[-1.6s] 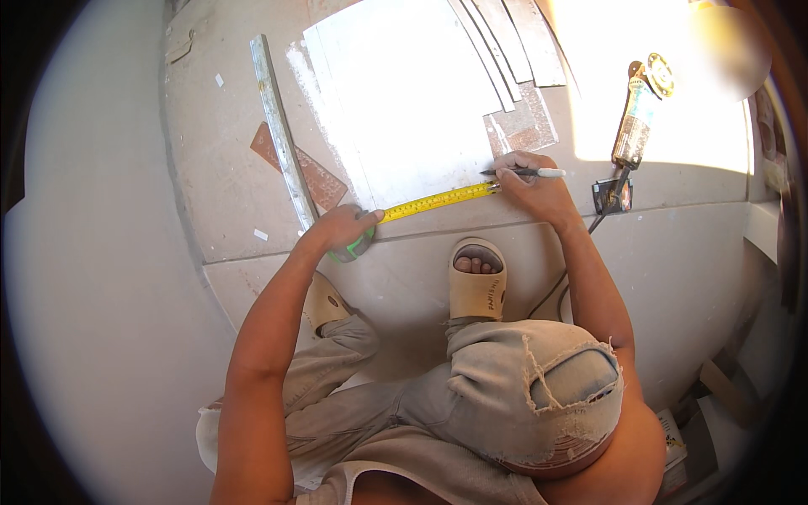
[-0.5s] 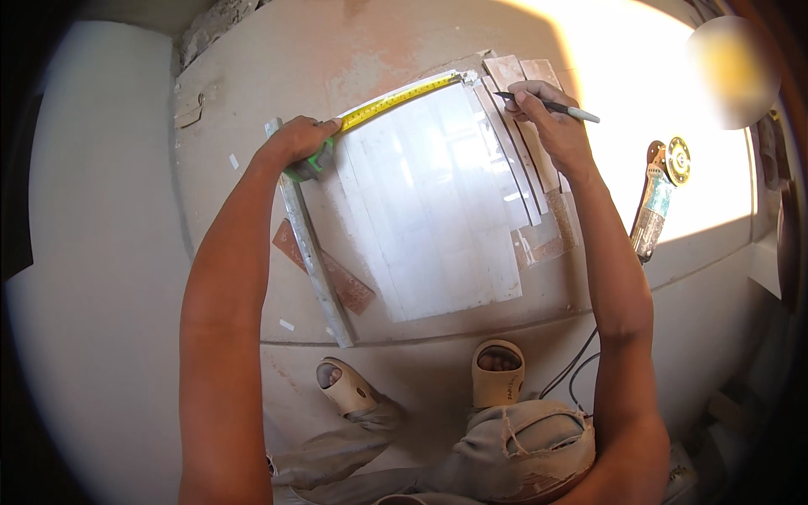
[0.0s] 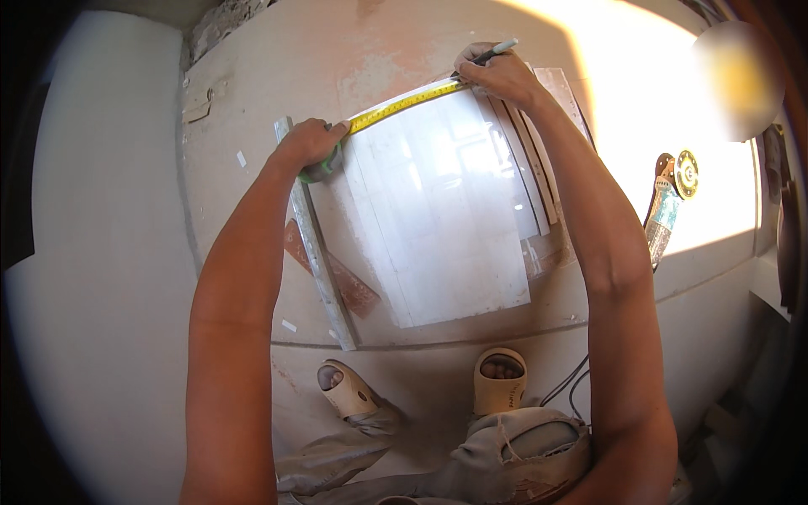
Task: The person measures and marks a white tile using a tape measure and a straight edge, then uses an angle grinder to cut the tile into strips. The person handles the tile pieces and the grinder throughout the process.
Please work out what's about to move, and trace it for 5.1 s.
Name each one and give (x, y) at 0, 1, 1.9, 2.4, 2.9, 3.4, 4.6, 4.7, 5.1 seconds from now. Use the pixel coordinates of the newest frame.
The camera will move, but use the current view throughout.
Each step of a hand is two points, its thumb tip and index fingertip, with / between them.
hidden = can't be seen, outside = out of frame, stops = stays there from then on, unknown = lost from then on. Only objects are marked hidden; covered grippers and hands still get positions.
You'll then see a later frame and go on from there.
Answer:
green tape measure: (323, 163) (323, 164) (263, 295) stops
black marker pen: (486, 56) (485, 59) (557, 244) (506, 313) (517, 303) stops
metal straight edge: (312, 237) (312, 237) (311, 232) (469, 200) (485, 207) stops
left hand: (350, 124)/(322, 136) (353, 124)/(324, 136) (321, 238)/(301, 233) (456, 203)/(460, 197) (471, 230)/(452, 154) stops
right hand: (464, 66)/(466, 72) (460, 64)/(466, 69) (530, 246)/(531, 262) (489, 334)/(497, 325) (504, 316)/(508, 311) stops

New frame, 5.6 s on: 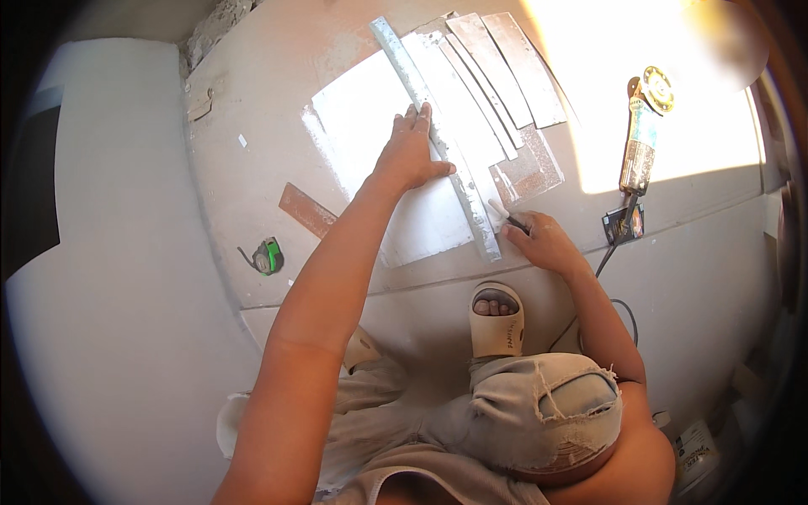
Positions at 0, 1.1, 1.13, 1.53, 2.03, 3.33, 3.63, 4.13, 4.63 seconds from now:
black marker pen: (513, 221) (425, 49) (426, 52) (476, 133) (523, 252) (480, 242) (483, 240) (521, 207) (450, 233)
metal straight edge: (442, 136) (437, 132) (437, 135) (442, 137) (445, 141) (286, 199) stops
left hand: (449, 172)/(420, 107) (453, 175)/(424, 108) (452, 177)/(424, 109) (451, 173)/(423, 106) (451, 171)/(418, 103) (456, 251)/(456, 227) (454, 245)/(444, 238) (462, 237)/(457, 235) (427, 254)/(422, 240)
right hand: (506, 229)/(513, 228) (420, 53)/(421, 44) (420, 55)/(420, 46) (470, 137)/(466, 126) (517, 256)/(512, 243) (490, 256)/(491, 244) (498, 250)/(497, 235) (540, 193)/(536, 186) (466, 229)/(472, 225)

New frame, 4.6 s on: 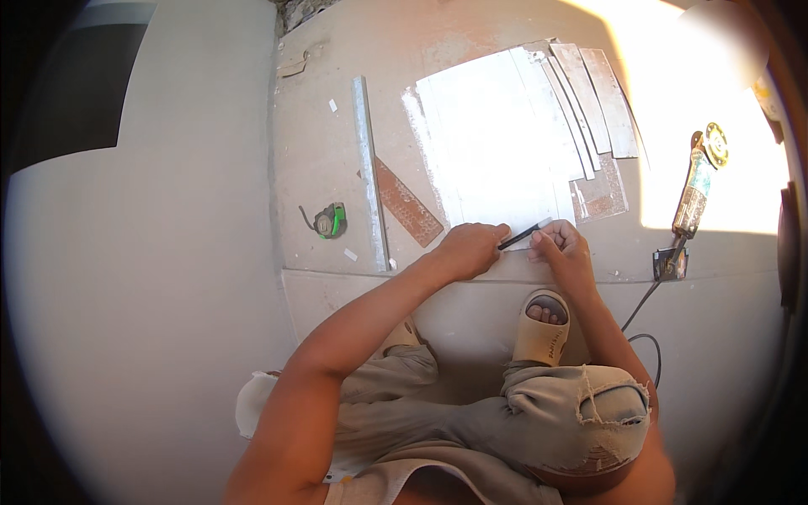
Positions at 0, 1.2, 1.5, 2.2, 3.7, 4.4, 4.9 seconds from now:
black marker pen: (521, 235) (353, 191) stops
large white tile: (490, 146) (483, 158) (482, 164) (426, 181) (527, 120) (517, 109) (524, 103)
teal angle grinder: (697, 184) (697, 184) (697, 184) (697, 184) (703, 179) (614, 118) (525, 102)
white tile offcut strips: (567, 116) (567, 116) (567, 116) (564, 117) (596, 78) stops
left hand: (495, 251)/(492, 237) (406, 189)/(424, 216) (393, 177)/(418, 188) (351, 220)/(365, 225) (517, 184)/(479, 188) (537, 224)/(512, 204) (546, 209)/(525, 199)
right hand: (539, 232)/(543, 232) (542, 257)/(542, 272) (536, 260)/(538, 275) (512, 140)/(523, 112) (682, 205)/(696, 209) (603, 156)/(603, 146) (518, 150)/(532, 134)

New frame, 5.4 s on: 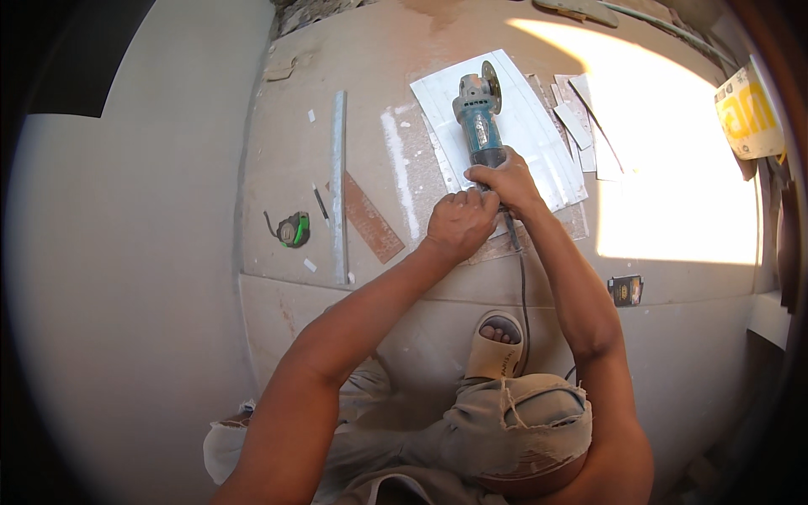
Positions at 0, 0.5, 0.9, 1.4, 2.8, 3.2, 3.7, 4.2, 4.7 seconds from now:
teal angle grinder: (481, 130) (477, 127) (422, 106) (412, 99) stops
left hand: (493, 220)/(484, 206) (486, 234)/(468, 211) (477, 242)/(462, 206) (477, 244)/(461, 206) unknown
right hand: (472, 172)/(487, 161) (467, 171)/(487, 155) (417, 146)/(443, 126) (406, 134)/(430, 121) stops

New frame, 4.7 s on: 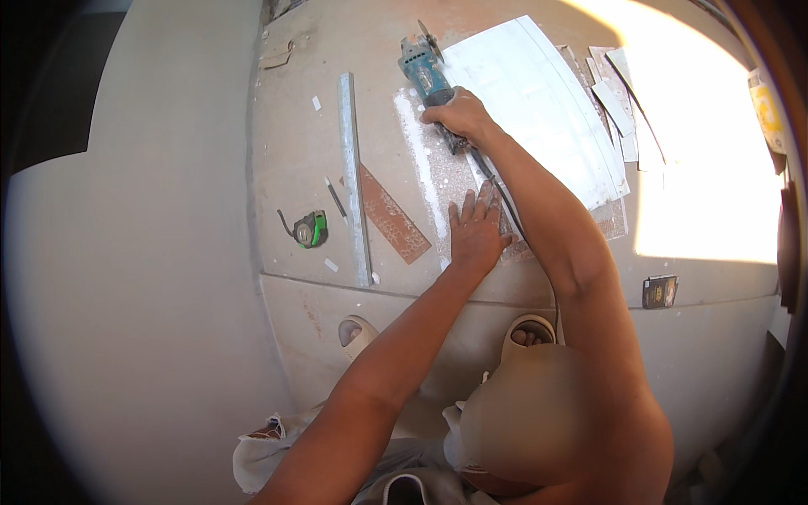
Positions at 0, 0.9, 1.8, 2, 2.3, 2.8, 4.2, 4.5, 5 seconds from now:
teal angle grinder: (431, 83) (433, 92) (440, 102) (441, 104) (444, 107) (447, 114) (455, 128) (457, 132) (458, 138)
right hand: (425, 119)/(455, 105) (432, 131)/(459, 114) (438, 143)/(466, 125) (438, 145)/(466, 127) (441, 148)/(469, 129) (446, 157)/(474, 137) (456, 176)/(482, 154) (458, 180)/(484, 158) (461, 187)/(486, 163)

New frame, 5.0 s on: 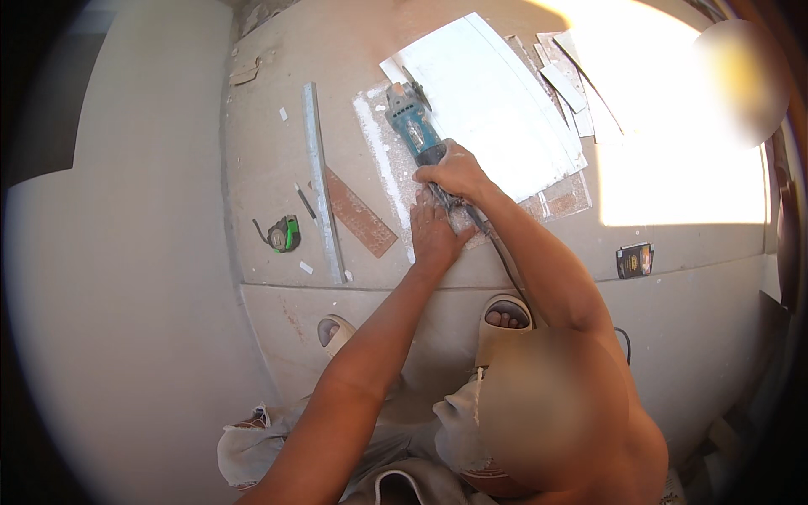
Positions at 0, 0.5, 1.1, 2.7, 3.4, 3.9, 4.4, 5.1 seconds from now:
teal angle grinder: (415, 133) (419, 137) (422, 143) (434, 166) (440, 172) (444, 179) (448, 188) (456, 202)
left hand: (476, 230)/(436, 197) (475, 230)/(435, 197) (456, 228)/(428, 197) (462, 192)/(461, 196) (473, 194)/(469, 204) (478, 202)/(474, 211) (485, 214)/(477, 217) (492, 230)/(482, 232)
right hand: (420, 178)/(445, 155) (426, 184)/(450, 160) (429, 192)/(456, 164) (446, 209)/(461, 193) (451, 220)/(462, 202) (454, 228)/(466, 210) (460, 238)/(466, 222) (467, 253)/(474, 233)

